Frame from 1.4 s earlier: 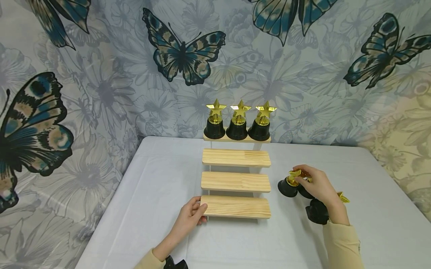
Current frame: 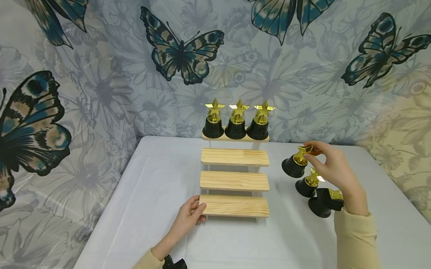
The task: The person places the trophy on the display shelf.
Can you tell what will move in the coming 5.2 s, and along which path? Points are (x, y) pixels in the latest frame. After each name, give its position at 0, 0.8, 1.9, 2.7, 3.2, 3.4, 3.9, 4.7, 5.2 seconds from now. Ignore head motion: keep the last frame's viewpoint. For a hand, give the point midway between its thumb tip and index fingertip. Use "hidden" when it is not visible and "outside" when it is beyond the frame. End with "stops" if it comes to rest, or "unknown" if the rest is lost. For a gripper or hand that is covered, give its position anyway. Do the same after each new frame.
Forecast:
gold star trophy with black base: (296, 162) (287, 152) (245, 148) (220, 150) (214, 149) stops
right hand: (311, 151) (299, 140) (254, 134) (226, 136) (219, 135) (217, 135) (214, 134) (217, 132) (243, 134)

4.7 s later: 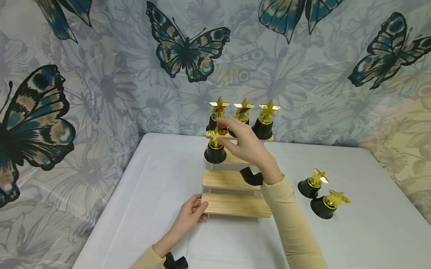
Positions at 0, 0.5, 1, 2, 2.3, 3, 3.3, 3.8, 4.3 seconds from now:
gold star trophy with black base: (312, 185) (312, 185) (312, 185) (312, 185) (312, 185) (312, 184) (312, 184) (311, 183) (309, 176)
right hand: (222, 131) (248, 134) (292, 143) (326, 163) (325, 168) (323, 175) (323, 175) (322, 175) (322, 167)

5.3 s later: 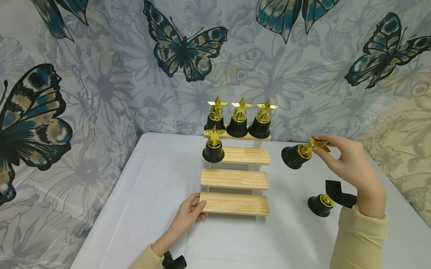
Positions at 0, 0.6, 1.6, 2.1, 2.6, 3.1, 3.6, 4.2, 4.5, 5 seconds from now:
gold star trophy with black base: (301, 153) (280, 146) (245, 147) (240, 146) stops
right hand: (320, 146) (297, 137) (255, 137) (246, 136) (242, 134) (240, 133) (241, 132) (259, 130) (278, 135) (308, 153)

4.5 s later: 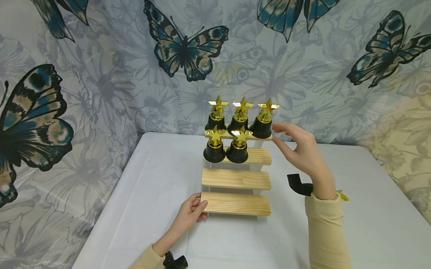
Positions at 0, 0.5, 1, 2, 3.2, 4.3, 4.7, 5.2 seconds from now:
gold star trophy with black base: (329, 203) (329, 203) (329, 203) (329, 203) (328, 203) (314, 172) (303, 159) (282, 150)
right hand: (279, 135) (310, 153) (333, 170) (344, 192) (340, 194) (329, 162) (319, 151) (297, 139)

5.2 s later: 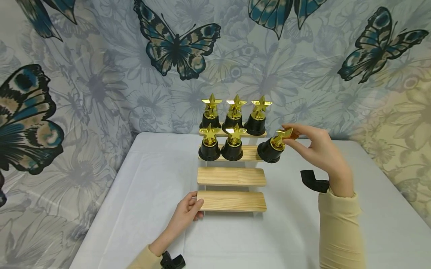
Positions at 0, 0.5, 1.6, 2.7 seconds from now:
gold star trophy with black base: (275, 146) (263, 147) (257, 145) (258, 145)
right hand: (290, 136) (277, 135) (267, 133) (276, 138)

